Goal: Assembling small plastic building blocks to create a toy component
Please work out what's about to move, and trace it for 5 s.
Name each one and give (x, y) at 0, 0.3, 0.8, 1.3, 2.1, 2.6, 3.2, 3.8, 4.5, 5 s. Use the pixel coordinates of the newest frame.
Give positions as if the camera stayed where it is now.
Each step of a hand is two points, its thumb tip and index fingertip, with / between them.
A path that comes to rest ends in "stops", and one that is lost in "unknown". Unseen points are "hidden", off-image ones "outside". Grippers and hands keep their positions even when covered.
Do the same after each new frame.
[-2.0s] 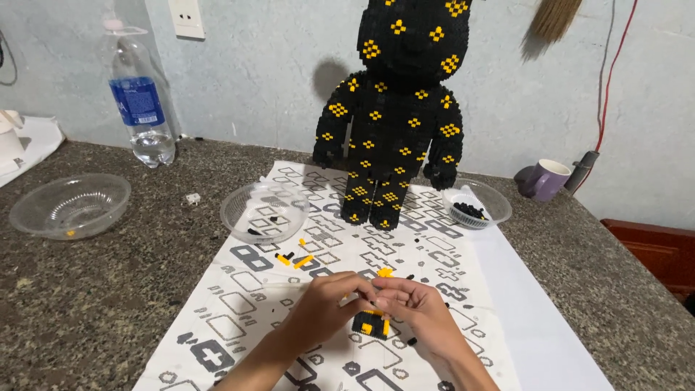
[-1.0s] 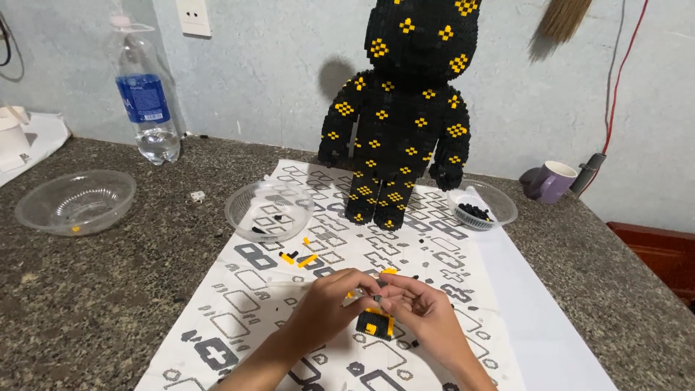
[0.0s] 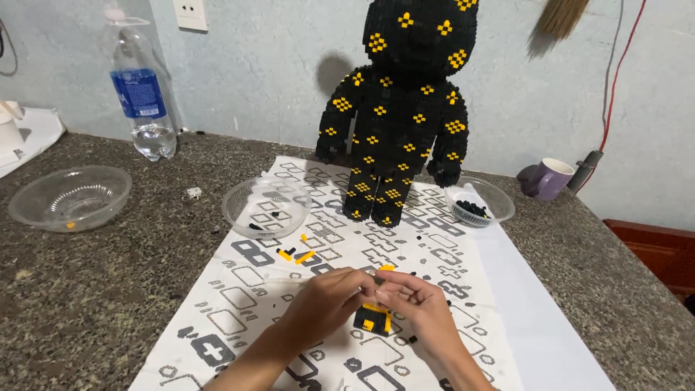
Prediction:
black and yellow block assembly: (372, 319) (372, 319) (372, 319) (372, 313) (388, 280) stops
left hand: (361, 291)/(364, 296) (357, 280)/(363, 287) (352, 271)/(356, 269) (366, 291)/(366, 289) (371, 280)/(373, 277) (372, 283)/(376, 278) (366, 279)/(371, 269) stops
right hand: (377, 295)/(374, 275) (390, 288)/(385, 274) (390, 293)/(380, 279) (376, 301)/(372, 281) (383, 288)/(396, 259) (382, 288)/(396, 257) (378, 291)/(394, 258) stops

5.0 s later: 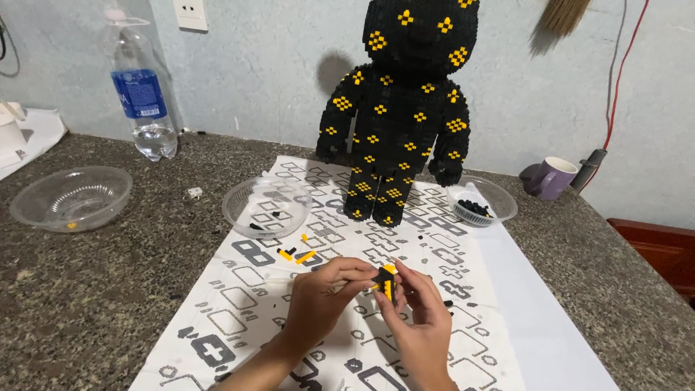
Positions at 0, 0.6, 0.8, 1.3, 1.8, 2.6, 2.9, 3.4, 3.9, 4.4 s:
black and yellow block assembly: (387, 283) (386, 284) (387, 285) (384, 285) (369, 293) (355, 304) (353, 307) (352, 306) (368, 314) (369, 310)
small white plastic block tool: hidden hidden hidden hidden hidden (337, 274) (375, 278) (359, 264) (342, 270) hidden
left hand: (370, 280)/(369, 272) (370, 281)/(365, 277) (371, 283)/(363, 278) (372, 283)/(374, 271) (365, 275)/(368, 268) (325, 266)/(332, 277) (360, 277)/(367, 275) (348, 265)/(353, 260) (332, 270)/(336, 265) (348, 278)/(354, 272)
right hand: (377, 295)/(397, 262) (379, 296)/(399, 262) (380, 299)/(400, 262) (374, 297)/(394, 261) (357, 314)/(380, 257) (362, 315)/(370, 276) (360, 317)/(366, 285) (353, 328)/(368, 271) (363, 341)/(374, 272) (370, 328)/(375, 265)

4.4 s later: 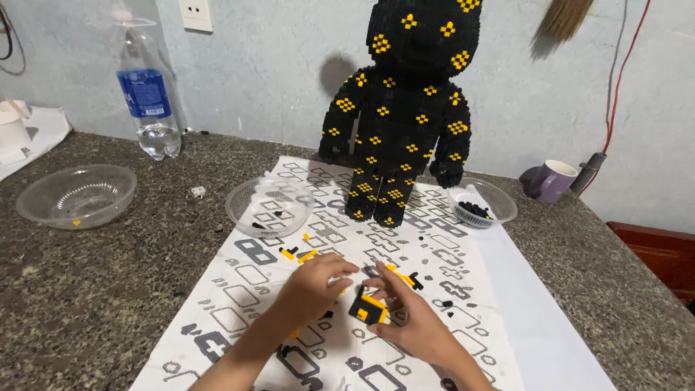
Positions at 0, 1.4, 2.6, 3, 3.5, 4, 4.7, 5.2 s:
black and yellow block assembly: (369, 310) (368, 307) (371, 311) (371, 311) (369, 310) (375, 292) (384, 281) (382, 283)
left hand: (348, 278)/(354, 272) (350, 294)/(354, 288) (355, 280)/(361, 278) (371, 284)/(376, 283) (349, 266)/(353, 267) (348, 279)/(351, 278) (369, 284)/(369, 274) (369, 286)/(369, 272)
right hand: (370, 327)/(376, 265) (427, 285)/(422, 262) (396, 286)/(388, 270) (379, 288)/(377, 265) (373, 302)/(366, 289) (383, 289)/(383, 269) (381, 292)/(385, 262) (380, 294)/(385, 261)

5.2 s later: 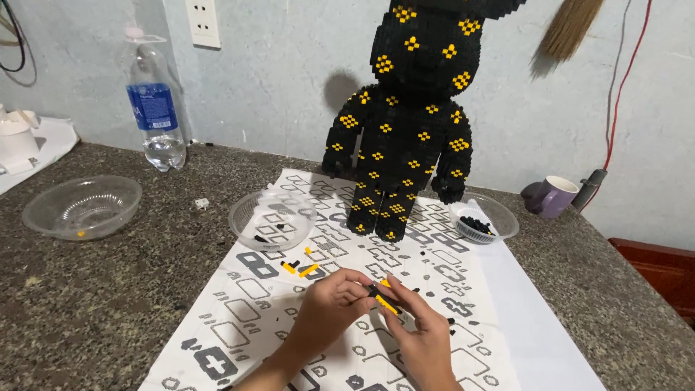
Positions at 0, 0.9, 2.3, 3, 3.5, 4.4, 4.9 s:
black and yellow block assembly: (386, 300) (382, 310) (374, 312) (381, 293) (377, 294) (371, 314) (376, 306)
left hand: (372, 303)/(372, 288) (342, 294)/(346, 297) (346, 275)/(353, 277) (365, 288)/(366, 282) (357, 281)/(364, 277) (364, 285)/(365, 285) (374, 297)/(378, 294)
right hand: (383, 311)/(388, 278) (395, 302)/(393, 279) (382, 299)/(372, 289) (385, 293)/(389, 275) (383, 290)/(386, 275) (378, 305)/(374, 294) (381, 306)/(383, 295)

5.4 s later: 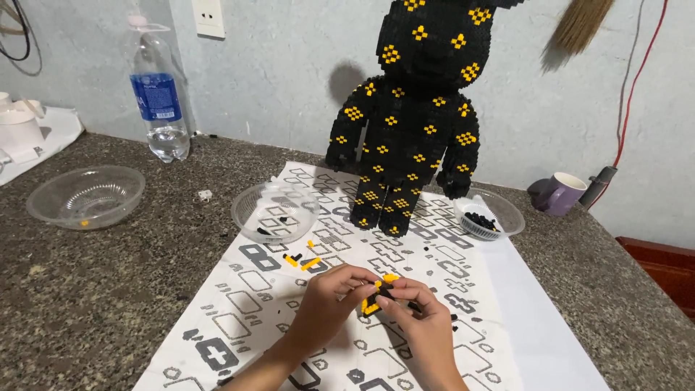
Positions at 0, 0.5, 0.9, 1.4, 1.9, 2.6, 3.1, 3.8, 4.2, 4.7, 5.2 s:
black and yellow block assembly: (377, 298) (384, 293) (389, 289) (391, 287) (391, 288) (391, 290) (389, 290) (388, 288) (378, 298) stops
left hand: (372, 287)/(375, 284) (377, 296)/(379, 288) (375, 295)/(379, 290) (376, 301)/(377, 290) (375, 305)/(378, 295) (372, 311)/(373, 303) (371, 312)/(371, 302) (371, 298)/(377, 297) (360, 273)/(365, 271) (372, 287)/(373, 278) (372, 291)/(374, 278)
right hand: (381, 300)/(388, 298) (382, 303)/(387, 297) (384, 303)/(388, 301) (383, 304)/(383, 297) (384, 307)/(381, 299) (384, 310)/(378, 303) (383, 311)/(378, 304) (382, 308)/(379, 299) (393, 292)/(391, 285) (394, 293)/(386, 275) (400, 287)/(384, 278)

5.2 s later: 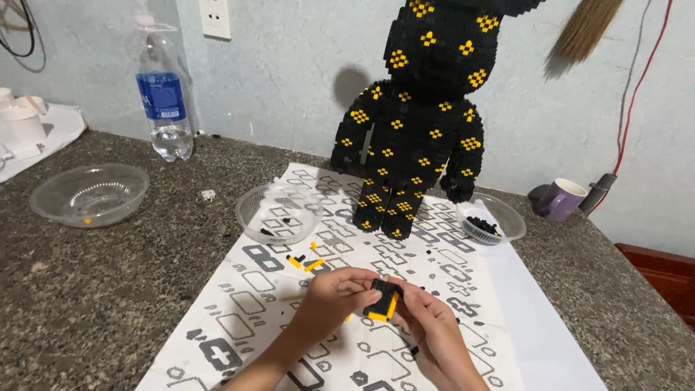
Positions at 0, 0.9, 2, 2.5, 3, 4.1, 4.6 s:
black and yellow block assembly: (381, 301) (386, 315) (385, 328) (388, 327) (391, 303) (397, 287) (396, 287)
left hand: (377, 294)/(379, 281) (314, 288)/(344, 278) (341, 293)/(349, 282) (367, 317)/(384, 302) (371, 294)/(371, 285) (371, 282)/(378, 274) (372, 288)/(375, 273)
right hand: (405, 290)/(388, 281) (395, 309)/(390, 287) (376, 317)/(372, 297) (389, 350)/(381, 300) (394, 337)/(394, 275) (390, 301)/(387, 274) (391, 297)/(395, 262)

